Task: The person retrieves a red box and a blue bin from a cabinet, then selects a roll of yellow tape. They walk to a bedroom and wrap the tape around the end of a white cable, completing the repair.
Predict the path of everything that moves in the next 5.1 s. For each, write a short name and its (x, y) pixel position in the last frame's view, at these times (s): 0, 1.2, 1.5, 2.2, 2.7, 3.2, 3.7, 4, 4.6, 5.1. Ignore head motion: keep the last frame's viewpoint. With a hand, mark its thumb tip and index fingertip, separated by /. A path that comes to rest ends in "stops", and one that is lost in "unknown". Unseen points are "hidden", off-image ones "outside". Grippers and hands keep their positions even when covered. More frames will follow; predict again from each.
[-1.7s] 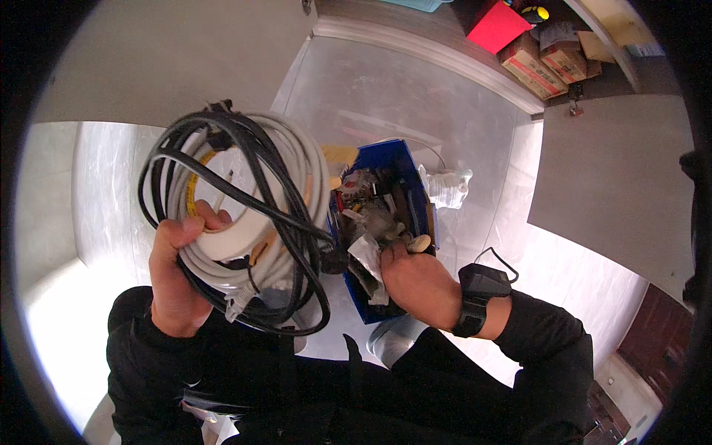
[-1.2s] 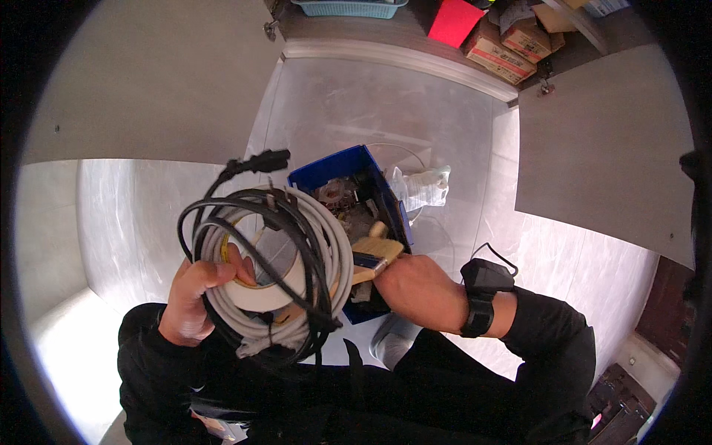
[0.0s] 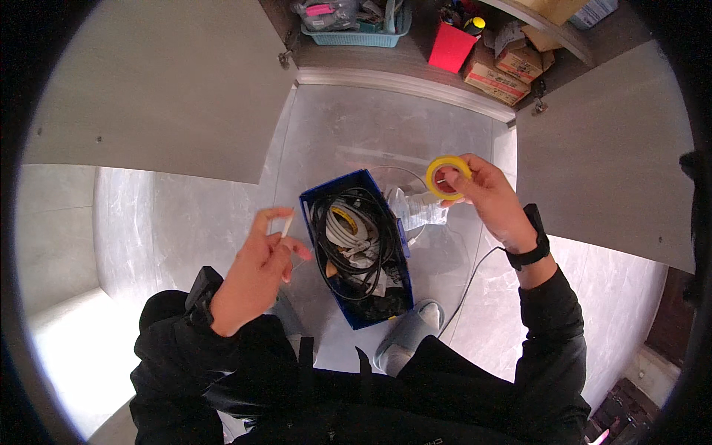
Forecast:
blue cardboard box: (356, 249) (358, 248) (359, 239) (457, 8) outside outside hidden hidden outside outside
bundle of coiled black and grey cables: (350, 239) (354, 236) (353, 224) hidden hidden hidden hidden hidden hidden hidden
yellow tape roll: (448, 178) hidden hidden hidden hidden hidden hidden outside outside (514, 39)
thin white cable: (287, 226) (248, 183) (246, 191) (297, 177) (323, 171) (322, 173) (332, 176) (324, 177) (330, 186) (314, 186)
left hand: (288, 243)/(294, 220) (237, 206)/(243, 209) (234, 219)/(240, 219) (263, 211)/(268, 211) (282, 203)/(287, 204) (285, 202)/(290, 201) (297, 201)/(302, 202) (285, 203)/(292, 203) (290, 220)/(295, 217) (278, 223)/(286, 221)
right hand: (449, 174)/(439, 170) (403, 269)/(421, 269) (411, 249)/(425, 252) (640, 80)/(622, 68) unknown

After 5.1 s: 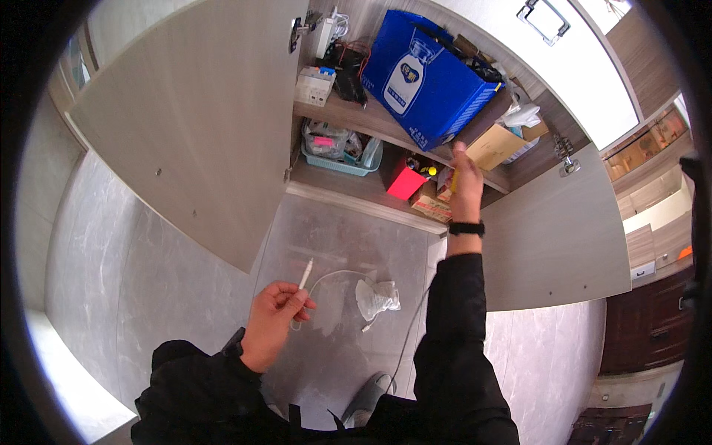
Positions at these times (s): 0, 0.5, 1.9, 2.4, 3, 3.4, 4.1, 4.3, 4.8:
yellow tape roll: (454, 180) (558, 324) (336, 311) (336, 315) (336, 321) (330, 311) (327, 302) (328, 301) (333, 313)
thin white cable: (305, 276) (303, 283) (325, 295) (322, 299) (314, 287) (303, 279) (320, 291) (326, 299) (329, 306)
left hand: (301, 292)/(302, 293) (297, 302)/(298, 301) (321, 322)/(315, 298) (315, 313)/(311, 307) (310, 310)/(310, 310) (311, 305)/(307, 295) (322, 318)/(316, 294) (323, 320)/(320, 299) (319, 319)/(320, 314)
right hand: (457, 145)/(450, 153) (557, 356)/(582, 296) (342, 333)/(338, 306) (336, 343)/(339, 319) (335, 331)/(324, 307) (344, 317)/(332, 302) (342, 321)/(335, 297) (340, 324)/(334, 298) (349, 325)/(337, 305)

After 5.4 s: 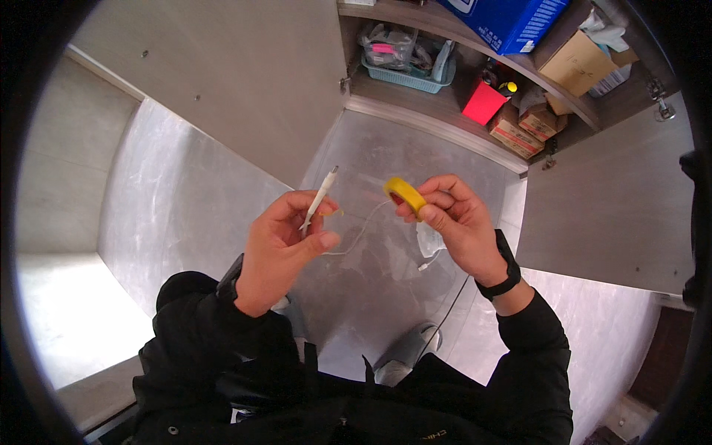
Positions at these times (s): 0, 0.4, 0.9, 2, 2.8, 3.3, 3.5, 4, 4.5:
yellow tape roll: (406, 198) (363, 237) (358, 243) (352, 247) (352, 250) (352, 252) (352, 253) (352, 254) (355, 265)
thin white cable: (322, 192) (330, 193) (346, 208) (339, 211) (340, 212) (341, 212) (342, 215) (339, 214) (352, 223)
small scrap of yellow tape: (336, 212) (343, 216) (343, 232) hidden (336, 241) (336, 243) (337, 244) (335, 243) (343, 251)
left hand: (337, 239)/(325, 215) (351, 242)/(331, 208) (353, 252)/(331, 223) (353, 257)/(328, 229) (353, 263)/(329, 233) (356, 262)/(331, 233) (357, 263)/(332, 233) (355, 263)/(333, 233) (357, 270)/(340, 241)
right hand: (425, 211)/(421, 191) (389, 250)/(380, 222) (381, 259)/(379, 245) (377, 265)/(372, 253) (375, 266)/(371, 254) (378, 267)/(376, 258) (375, 270)/(371, 260) (376, 271)/(372, 259) (376, 273)/(376, 266)

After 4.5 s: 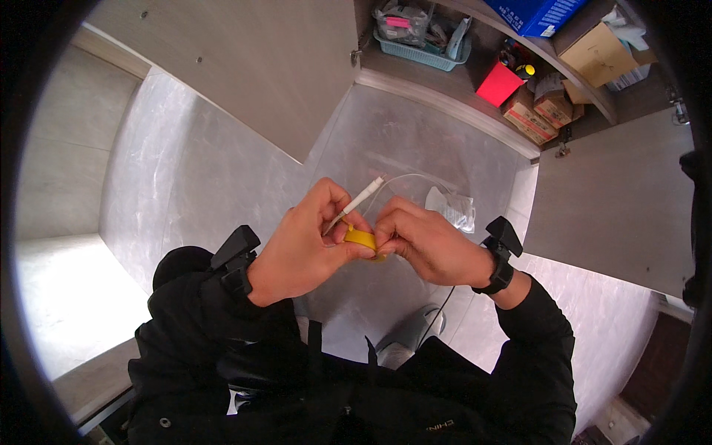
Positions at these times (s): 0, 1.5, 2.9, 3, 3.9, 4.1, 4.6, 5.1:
yellow tape roll: (363, 241) (365, 277) (371, 289) (370, 281) (372, 304) (391, 338) outside hidden
thin white cable: (362, 197) (349, 212) (374, 228) (370, 217) (371, 233) (378, 259) (346, 373) hidden
clear plastic bag: (453, 209) (445, 195) hidden hidden hidden hidden hidden hidden
grey cabinet door: (612, 202) (612, 202) (612, 202) (612, 202) (612, 202) (642, 198) (636, 39) hidden
grey cabinet door: (239, 56) (239, 56) (239, 56) (239, 56) (239, 56) (239, 56) (239, 56) outside
small scrap of yellow tape: (350, 227) (367, 223) hidden hidden (393, 242) (345, 261) (95, 343) hidden
left hand: (365, 247)/(348, 216) (355, 279)/(355, 218) (366, 291)/(381, 230) (365, 286)/(375, 226) (357, 304)/(380, 243) (375, 334)/(400, 277) outside/(400, 401) unknown
right hand: (384, 251)/(385, 244) (446, 211)/(455, 176) unknown

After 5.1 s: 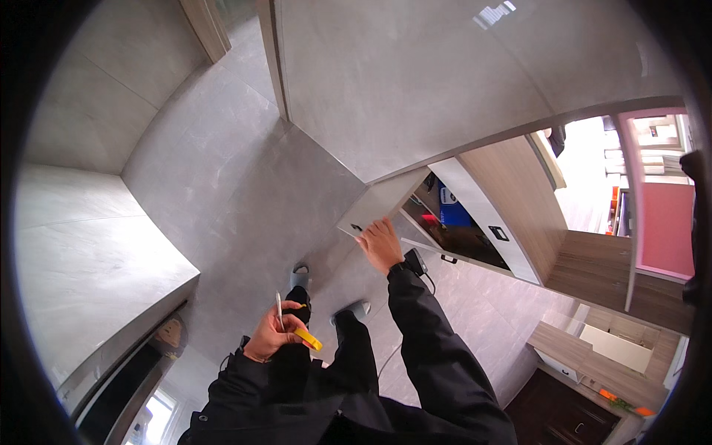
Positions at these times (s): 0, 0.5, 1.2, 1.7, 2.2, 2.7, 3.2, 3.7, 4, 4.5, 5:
yellow tape roll: (308, 339) (206, 312) (138, 23) outside outside outside outside outside outside outside outside
thin white cable: (279, 308) (158, 247) (129, 18) hidden outside outside outside outside outside outside outside
small scrap of yellow tape: (304, 305) (194, 229) outside hidden hidden hidden hidden hidden hidden hidden hidden
left hand: (301, 339)/(299, 306) (193, 310)/(189, 232) (127, 27)/(155, 1) unknown
right hand: (359, 242)/(365, 236) (324, 238)/(321, 221) outside outside outside outside outside outside outside outside outside

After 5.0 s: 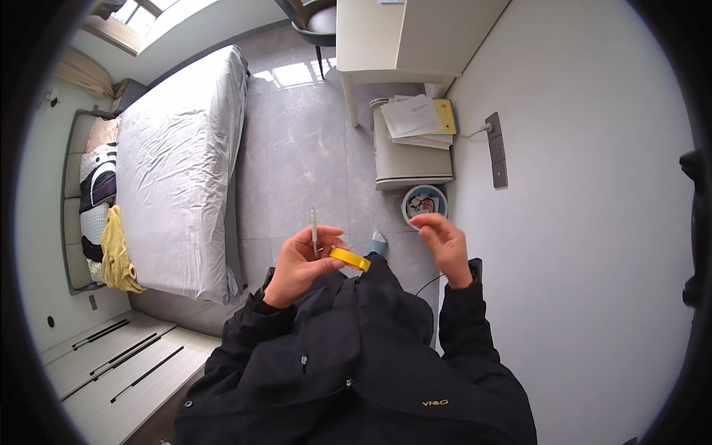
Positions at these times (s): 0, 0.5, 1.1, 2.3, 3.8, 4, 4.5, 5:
yellow tape roll: (349, 260) (339, 223) (313, 227) (331, 249) (395, 247) (434, 240) (454, 217) (455, 215)
thin white cable: (315, 230) (285, 198) (277, 214) (293, 219) (330, 215) (324, 213) (329, 224) (338, 237)
left hand: (338, 264)/(338, 233) (320, 239)/(315, 200) (295, 227)/(294, 221) (323, 230)/(308, 225) (352, 226)/(363, 209) (345, 226)/(355, 206) (333, 238)/(351, 222) (344, 247)/(358, 234)
right hand: (421, 234)/(417, 223) (344, 251)/(342, 223) (313, 252)/(309, 229) (321, 246)/(325, 235) (383, 240)/(389, 237) (427, 230)/(430, 230) (445, 212)/(447, 213) (448, 210)/(448, 211)

